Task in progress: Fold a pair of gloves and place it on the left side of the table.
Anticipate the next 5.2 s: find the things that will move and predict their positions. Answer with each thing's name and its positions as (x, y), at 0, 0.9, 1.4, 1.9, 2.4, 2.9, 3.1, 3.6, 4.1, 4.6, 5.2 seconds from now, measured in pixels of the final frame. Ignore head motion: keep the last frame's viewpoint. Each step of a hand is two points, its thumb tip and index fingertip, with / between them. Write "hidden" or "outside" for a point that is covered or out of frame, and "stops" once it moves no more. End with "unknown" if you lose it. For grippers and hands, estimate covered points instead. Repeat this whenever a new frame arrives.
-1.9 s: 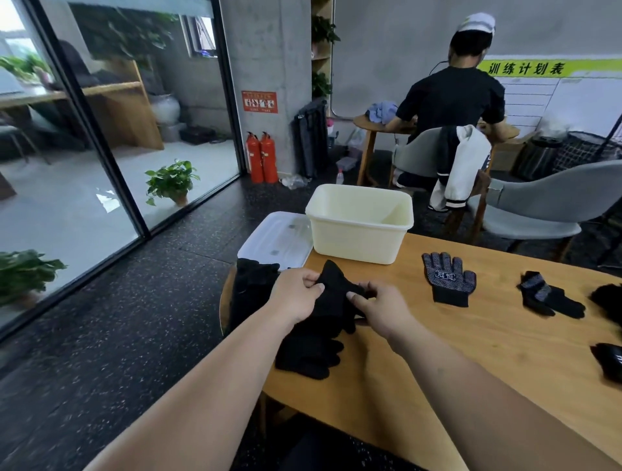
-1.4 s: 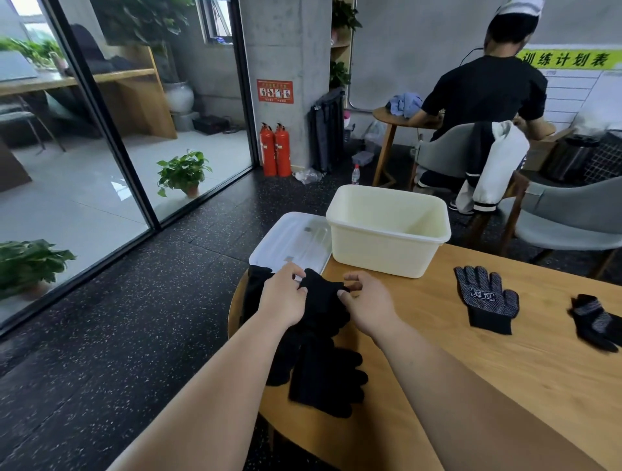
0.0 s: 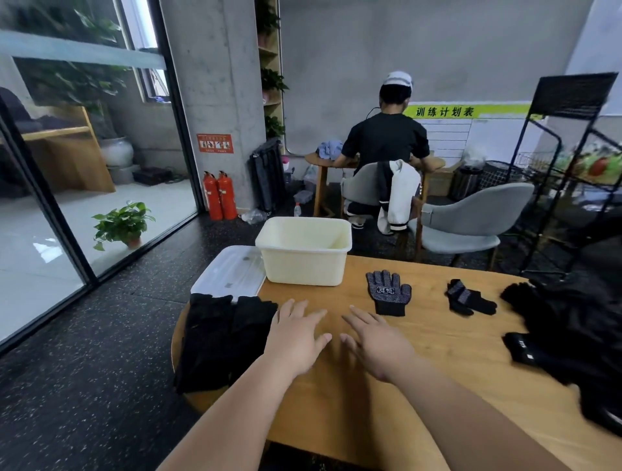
black dotted-grip glove: (389, 292) (389, 292) (389, 292) (389, 299) (387, 310) (383, 341) stops
black dotted-grip glove: (468, 298) (468, 298) (468, 298) (453, 301) (452, 335) (429, 361) (420, 361) (443, 339) (449, 356) (439, 364) (451, 339)
left hand: (330, 329)/(325, 305) (407, 353)/(398, 325) (413, 339)/(398, 312) (409, 337)/(393, 315) (409, 357)/(396, 329) (389, 389)/(385, 375) (389, 386)/(387, 372) (385, 384)/(385, 374) (384, 383)/(384, 372) (383, 383)/(385, 372) (389, 387)/(387, 373)
right hand: (341, 333)/(342, 311) (427, 353)/(431, 334) (438, 327)/(446, 314) (437, 316)/(442, 312) (437, 359)/(436, 351) (432, 364)/(443, 342) (413, 362)/(419, 340) (454, 317)/(443, 312) (483, 369)/(474, 363) (450, 354)/(452, 345) (456, 318)/(449, 306)

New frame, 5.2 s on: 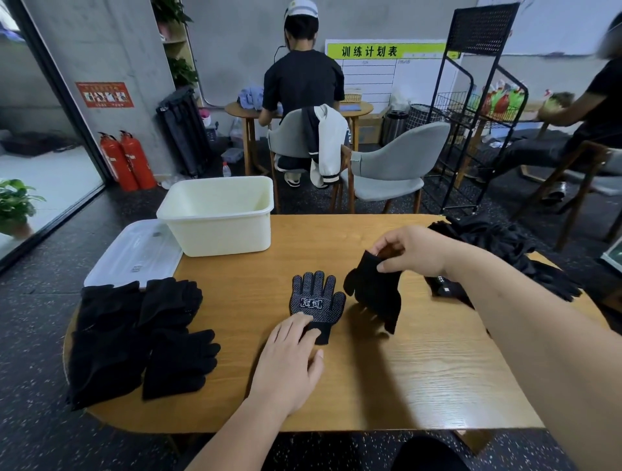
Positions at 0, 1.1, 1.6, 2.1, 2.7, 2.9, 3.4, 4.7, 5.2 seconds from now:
black dotted-grip glove: (315, 304) (303, 312) (302, 312) (297, 332) (293, 323) (291, 324) (291, 327) (352, 275) (358, 307)
black dotted-grip glove: (376, 288) (374, 312) (374, 314) (382, 344) (362, 328) (353, 324) (353, 343) stops
left hand: (319, 348)/(318, 332) (330, 350)/(328, 317) (333, 354)/(330, 318) (309, 370)/(312, 353) (307, 354)/(306, 346) (303, 354)/(304, 350) (304, 352)/(305, 351) (338, 377)/(342, 347) (344, 378)/(350, 350)
right hand: (378, 269)/(371, 257) (349, 347)/(349, 319) (344, 355)/(349, 317) (357, 375)/(354, 366) (357, 370)/(358, 354) (357, 370)/(357, 352) (317, 355)/(322, 346) (373, 294)/(363, 284) (377, 322)/(371, 315)

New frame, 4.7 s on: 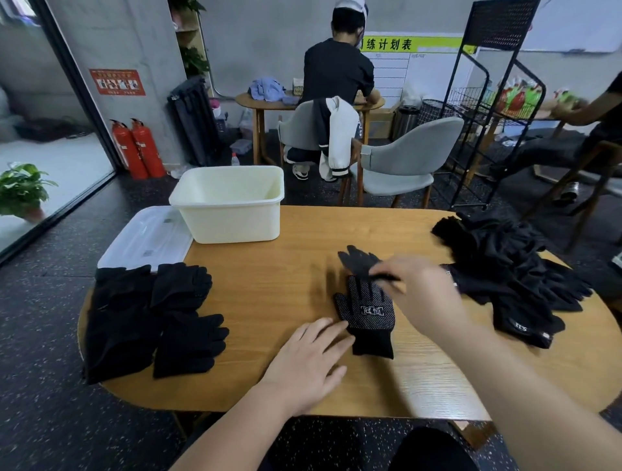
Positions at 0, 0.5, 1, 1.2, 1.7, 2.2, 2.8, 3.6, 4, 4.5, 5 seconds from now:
black dotted-grip glove: (362, 265) (366, 298) (365, 308) (365, 308) (365, 309) (361, 313) (357, 308) (360, 339) (359, 334) (356, 327) (358, 325)
black dotted-grip glove: (369, 315) (369, 315) (369, 315) (373, 322) (373, 319) (365, 314) (353, 292) (364, 341) (366, 331) (366, 323) (368, 324)
left hand: (344, 365)/(348, 336) (350, 366)/(357, 339) (358, 368)/(354, 341) (359, 366)/(355, 340) (358, 366)/(355, 337) (360, 369)/(362, 344) (353, 354)/(351, 330) (347, 351)/(341, 329) (355, 366)/(352, 346) (340, 353)/(344, 350) (337, 361)/(347, 343)
right hand: (382, 285)/(372, 275) (385, 313)/(379, 306) (375, 332)/(370, 324) (375, 348)/(367, 337) (375, 363)/(364, 350) (355, 301)/(355, 282) (340, 293)/(350, 270) (372, 339)/(367, 323) (370, 358)/(368, 345) (365, 371)/(364, 359) (369, 357)/(368, 345)

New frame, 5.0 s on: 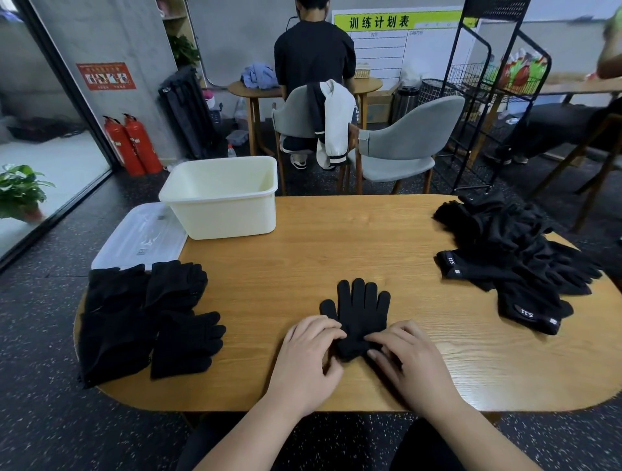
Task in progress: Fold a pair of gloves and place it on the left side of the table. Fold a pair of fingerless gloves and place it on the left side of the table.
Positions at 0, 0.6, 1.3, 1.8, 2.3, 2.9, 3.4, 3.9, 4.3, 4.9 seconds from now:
black dotted-grip glove: (357, 318) (360, 325) (359, 324) (352, 322) (327, 336) (298, 349) (218, 317) (201, 329) (203, 328) (181, 333)
black dotted-grip glove: (356, 328) (360, 336) (359, 332) (353, 331) (327, 343) (300, 356) (218, 324) (200, 335) (202, 334) (181, 337)
left hand: (336, 355)/(346, 336) (343, 344)/(341, 328) (343, 340)/(351, 321) (360, 372)/(347, 324) (318, 352)/(310, 323) (275, 338)/(264, 322) (193, 304)/(182, 295) (169, 334)/(169, 317) (172, 340)/(170, 311) (241, 317)/(233, 288)
right hand: (369, 351)/(368, 338) (377, 345)/(379, 341) (380, 336)/(376, 310) (363, 331)/(361, 303) (334, 353)/(329, 342) (299, 357)/(299, 347) (216, 325)/(217, 308) (181, 374)/(180, 331) (183, 375)/(182, 330) (264, 326)/(265, 289)

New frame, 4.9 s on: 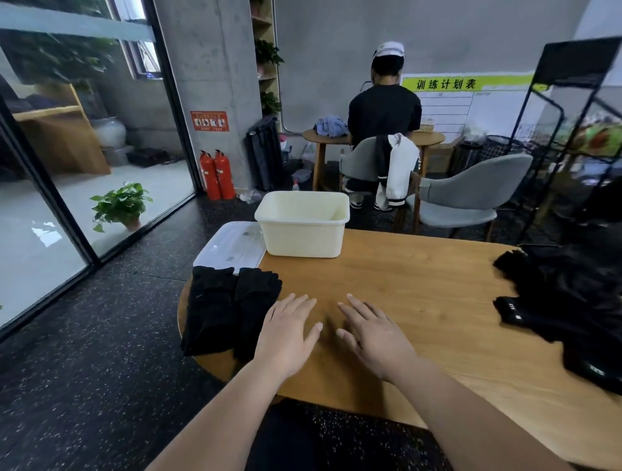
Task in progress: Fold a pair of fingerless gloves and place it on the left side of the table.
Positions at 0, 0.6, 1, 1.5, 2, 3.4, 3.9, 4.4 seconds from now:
black fingerless glove: (525, 316) (525, 316) (525, 316) (532, 318) (474, 325) (447, 311) (402, 309) (404, 309)
black fingerless glove: (593, 359) (593, 359) (593, 359) (593, 359) (593, 359) (523, 332) (520, 333) (509, 328)
left hand: (320, 318)/(314, 294) (427, 345)/(422, 318) (454, 357)/(450, 330) (457, 356)/(447, 332) (457, 359)/(450, 333) (471, 342)/(467, 311) (414, 331)/(395, 306) (428, 348)/(420, 327)
right hand: (339, 329)/(340, 300) (453, 348)/(458, 325) (489, 362)/(496, 343) (501, 331)/(514, 321) (488, 354)/(485, 349) (497, 367)/(500, 345) (499, 364)/(503, 351) (500, 359)/(506, 345)

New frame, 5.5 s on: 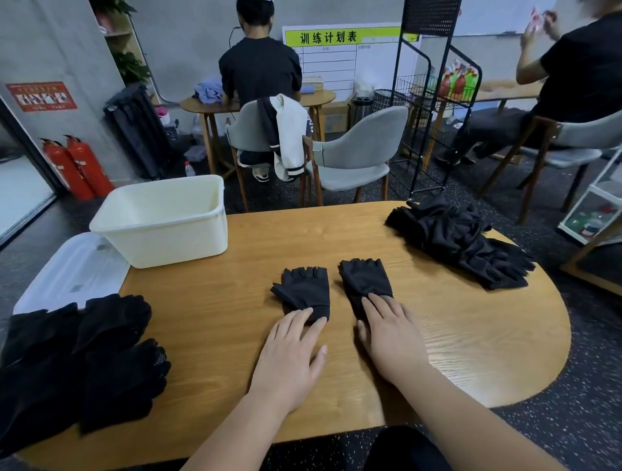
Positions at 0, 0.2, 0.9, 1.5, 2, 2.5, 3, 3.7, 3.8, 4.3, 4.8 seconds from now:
black fingerless glove: (304, 292) (304, 292) (304, 290) (304, 293) (303, 292) (304, 299) (305, 299) (304, 297) (303, 297) (302, 300) (319, 309)
black fingerless glove: (365, 283) (359, 268) (355, 254) (355, 254) (355, 254) (355, 254) (355, 254) (355, 254) (355, 254) (323, 223) (291, 233)
black fingerless glove: hidden hidden (463, 242) (390, 286) (375, 290) (372, 300) (375, 278) (349, 260) (341, 255) (315, 251) (309, 259)
left hand: (322, 343)/(321, 316) (324, 342)/(324, 312) (325, 341)/(323, 310) (323, 343)/(320, 315) (322, 341)/(319, 314) (320, 343)/(315, 317) (320, 344)/(316, 322) (318, 341)/(315, 321) (318, 340)/(315, 323) (320, 344)/(315, 331) (341, 350)/(331, 345)
right hand: (363, 318)/(368, 305) (349, 301)/(356, 275) (429, 267)/(446, 254) (387, 320)/(393, 315) (396, 316)/(395, 294) (393, 321)/(398, 304) (374, 326)/(376, 304) (335, 297)/(345, 279) (334, 290)/(336, 279) (321, 259)/(322, 243) (374, 243)/(380, 221)

